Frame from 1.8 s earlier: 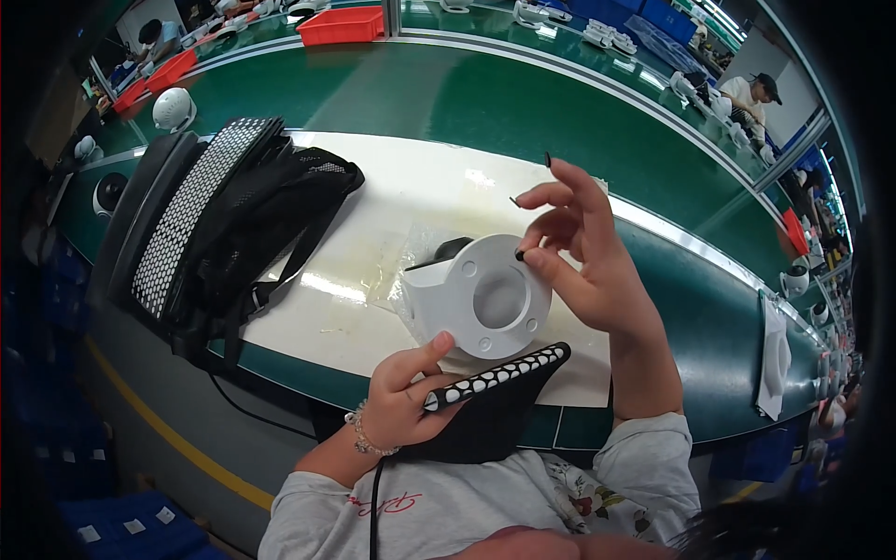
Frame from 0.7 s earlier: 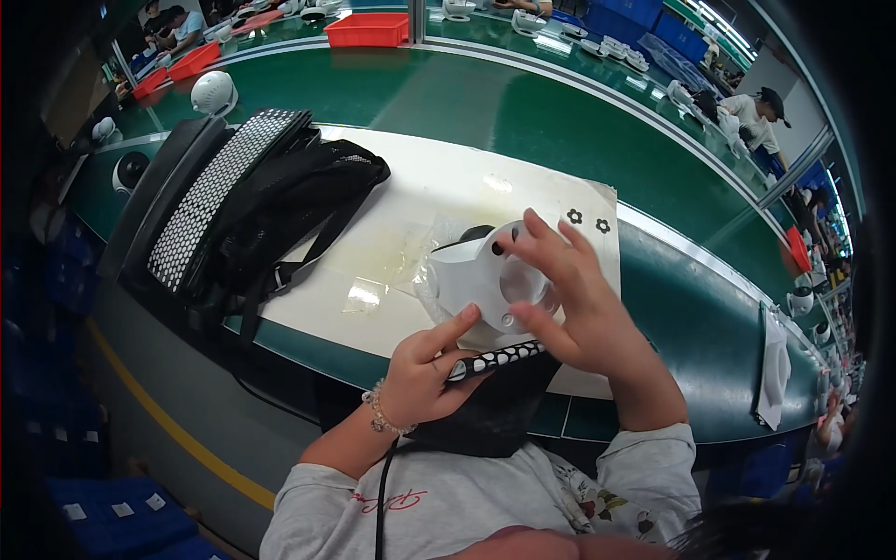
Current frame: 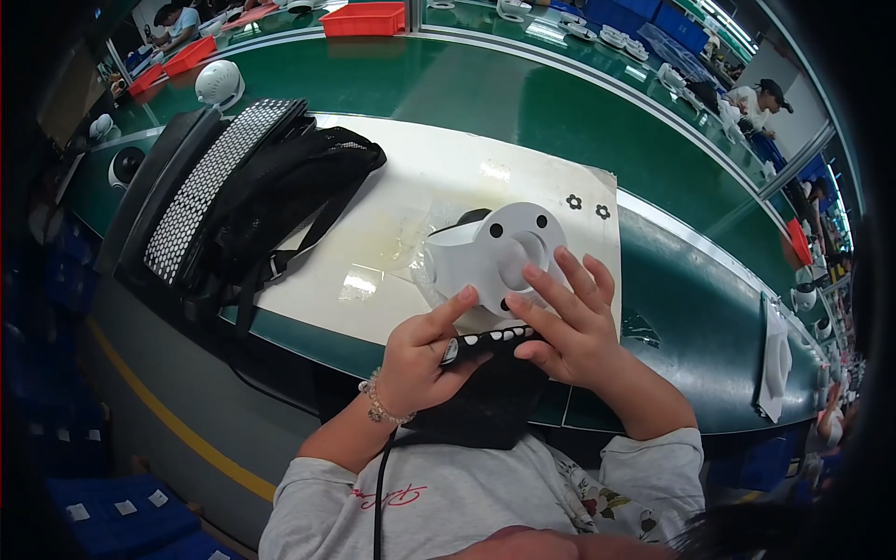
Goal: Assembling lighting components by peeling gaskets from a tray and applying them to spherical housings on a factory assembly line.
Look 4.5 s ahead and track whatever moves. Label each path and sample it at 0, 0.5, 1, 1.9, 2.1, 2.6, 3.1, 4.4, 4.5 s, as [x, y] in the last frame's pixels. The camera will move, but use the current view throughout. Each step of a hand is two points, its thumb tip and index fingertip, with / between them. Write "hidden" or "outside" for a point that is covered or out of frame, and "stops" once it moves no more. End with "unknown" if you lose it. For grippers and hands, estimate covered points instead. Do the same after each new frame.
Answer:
white spherical housing with ring base: [490, 258] [496, 256] [498, 257] [499, 259] [499, 260] [638, 178] [716, 178] [797, 236] [797, 236]
black sheet of round gaskets: [487, 392] [486, 391] [481, 396] [493, 380] [495, 376] [489, 378] [489, 375] [479, 372] [481, 371]
left hand: [476, 357]/[470, 336] [475, 355]/[472, 338] [474, 355]/[471, 340] [472, 352]/[443, 352] [470, 353]/[453, 346] [468, 356]/[461, 341] [463, 346]/[464, 326] [453, 338]/[447, 320] [453, 339]/[448, 322]
right hand: [518, 340]/[520, 306] [515, 360]/[522, 349] [503, 361]/[504, 352] [560, 306]/[560, 294] [565, 295]/[577, 250] [625, 202]/[615, 186] [640, 197]/[645, 190] [608, 198]/[608, 188] [610, 198]/[610, 188]

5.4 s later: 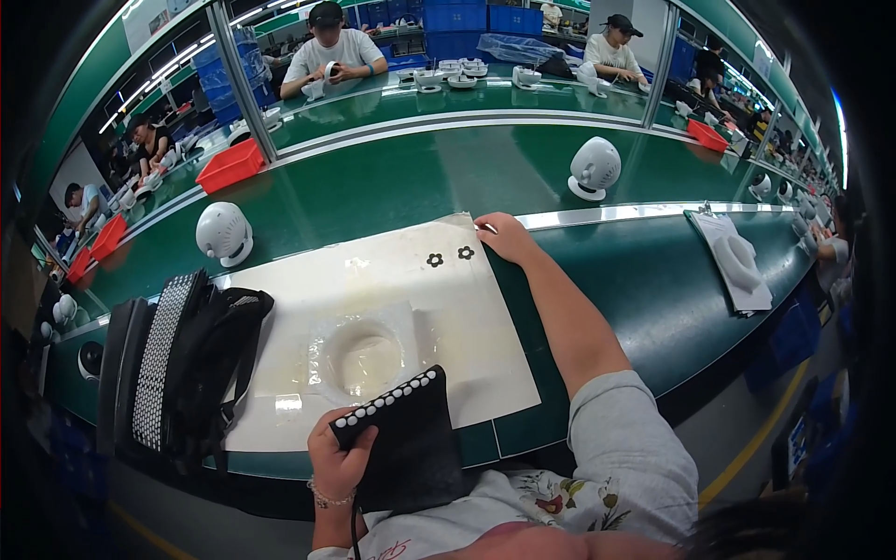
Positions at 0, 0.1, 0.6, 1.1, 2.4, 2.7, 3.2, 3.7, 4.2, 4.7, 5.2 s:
right hand: [479, 233]/[477, 224] [478, 234]/[477, 224] [478, 233]/[477, 224] [479, 233]/[478, 222] [481, 232]/[480, 222] [481, 231]/[480, 221] [473, 245]/[475, 218] [470, 245]/[471, 217] [466, 247]/[470, 216] [460, 252]/[470, 213] [457, 250]/[455, 213]

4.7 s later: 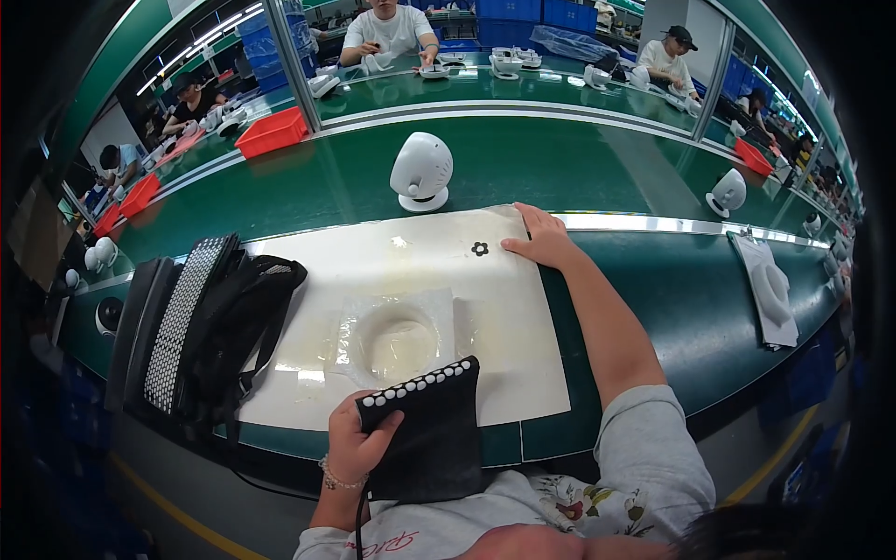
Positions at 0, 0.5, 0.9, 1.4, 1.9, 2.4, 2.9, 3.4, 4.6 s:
white spherical housing with ring base: [421, 171] [421, 171] [421, 171] [462, 167] [478, 155] [378, 337] [384, 343] stops
black sheet of round gaskets: [427, 433] [431, 435] [429, 435] [430, 433] [429, 434] [430, 437] [428, 440] [411, 440] [415, 440]
left hand: [398, 415]/[392, 400] [402, 420]/[393, 405] [405, 423]/[400, 406] [403, 418]/[398, 402] [403, 416]/[397, 400] [407, 416]/[400, 400] [403, 416]/[393, 411] [397, 422]/[386, 405] [393, 422]/[381, 419]
right hand: [505, 243]/[519, 204] [503, 241]/[505, 202] [480, 243]/[480, 210] [463, 225]/[471, 198] [496, 183]/[502, 174] [418, 296]/[411, 271] [427, 352]/[419, 303] [432, 407]/[407, 378] [453, 396]/[419, 382]

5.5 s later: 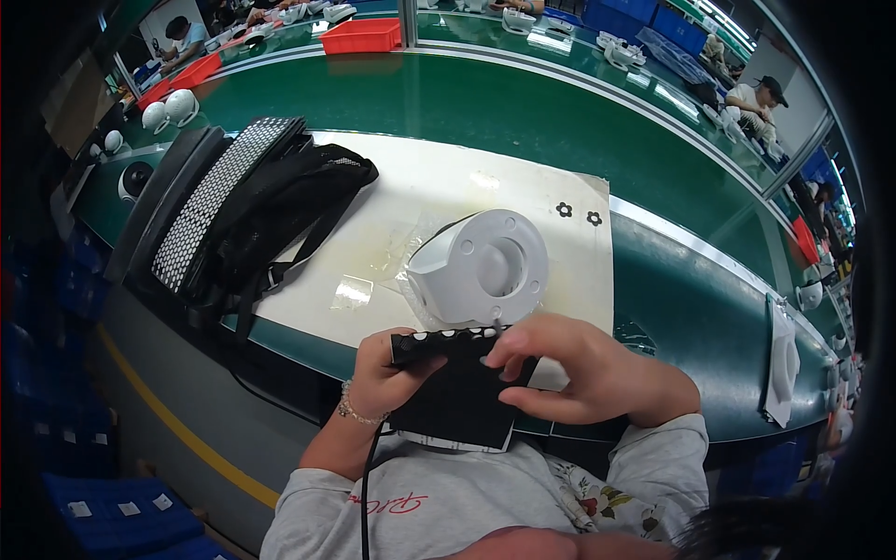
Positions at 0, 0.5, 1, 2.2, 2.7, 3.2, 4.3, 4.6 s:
white spherical housing with ring base: [479, 269] [479, 269] [479, 269] [458, 275] [470, 272] stops
left hand: [442, 360]/[435, 354] [452, 359]/[445, 350] [452, 362]/[435, 361] [458, 361]/[445, 356] [457, 361]/[450, 353] stops
right hand: [516, 387]/[502, 326] [534, 229]/[549, 126] [529, 237]/[528, 152] [494, 266]/[478, 240] [509, 315]/[511, 307] [509, 321]/[503, 315] stops

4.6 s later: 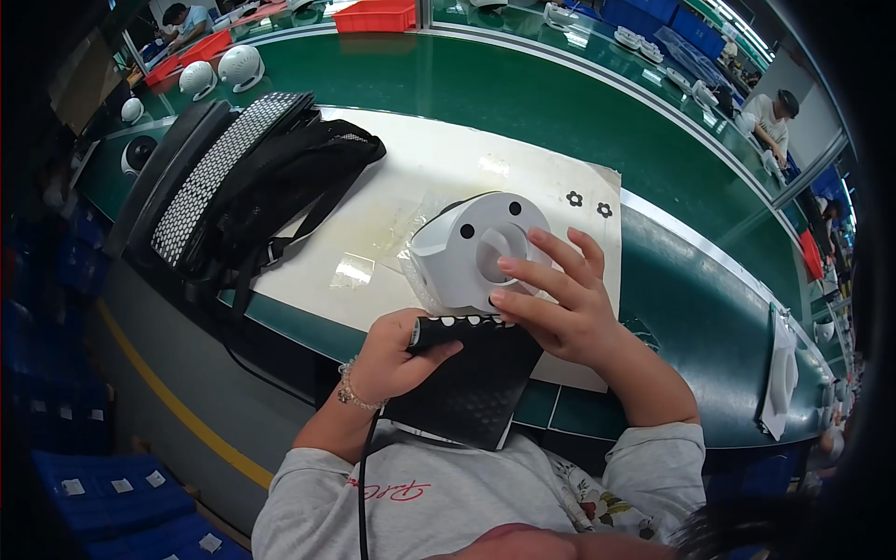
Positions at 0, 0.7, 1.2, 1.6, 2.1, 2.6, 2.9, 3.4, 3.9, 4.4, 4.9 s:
white spherical housing with ring base: [477, 252] [480, 252] [480, 252] [480, 252] [483, 254] [489, 254] [495, 253] [501, 255] [761, 281] [746, 225] [716, 189]
left hand: [454, 345]/[449, 334] [448, 348]/[445, 336] [455, 347]/[449, 340] [448, 352]/[436, 336] [446, 356]/[444, 337] [447, 353]/[442, 332] [450, 353]/[443, 333] [446, 347]/[441, 332] [442, 347]/[428, 309] [442, 341]/[408, 265] [439, 344]/[407, 265]
right hand: [512, 315]/[500, 300] [494, 337]/[490, 326] [512, 335]/[521, 329] [535, 285]/[543, 279] [542, 293]/[543, 280] [543, 286]/[543, 282] [548, 281]/[538, 279] [569, 233]/[560, 217] [620, 226]/[524, 213] [616, 197]/[681, 178] [605, 188]/[639, 158]

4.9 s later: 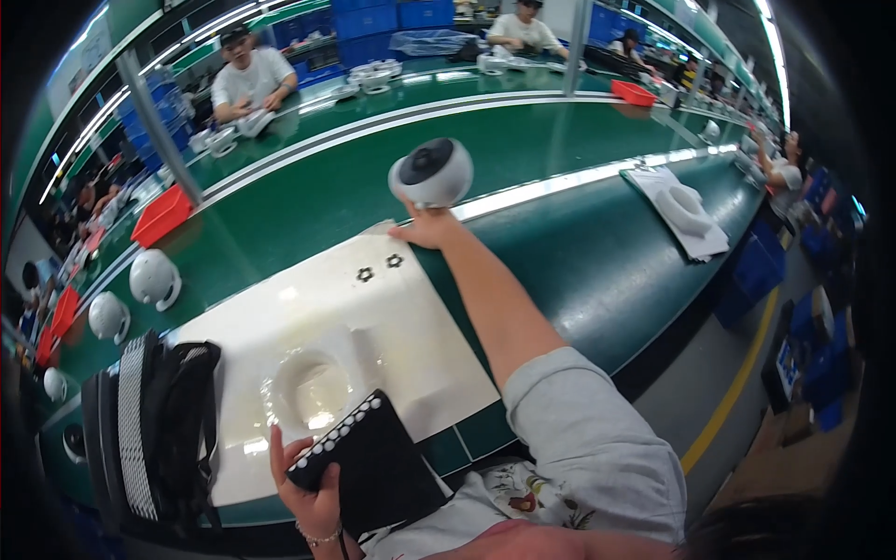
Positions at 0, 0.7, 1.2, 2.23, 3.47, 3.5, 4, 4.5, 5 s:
white spherical housing with ring base: [431, 175] [420, 167] [488, 150] stops
white spherical housing with ring base: [154, 277] [154, 277] [154, 277] [154, 277] [154, 277] [154, 277] [154, 277] [235, 213] [164, 425]
black sheet of round gaskets: [367, 469] [368, 471] [372, 470] [371, 470] [382, 461] [382, 459] [367, 463] [360, 459] [365, 471]
left hand: [336, 466]/[270, 431] [325, 466]/[274, 430] [326, 465]/[279, 429] [324, 464]/[286, 433] [347, 462]/[314, 433] [348, 461]/[314, 432] [346, 470]/[306, 440] [345, 470]/[310, 441] [345, 472]/[329, 461]
right hand: [389, 235]/[400, 184] [382, 230]/[400, 195] [393, 218]/[402, 205] [397, 220]/[401, 209] [412, 213]/[412, 197] [408, 213]/[408, 197] [267, 285]/[269, 268] [273, 249]/[271, 232] [281, 307]/[279, 300]

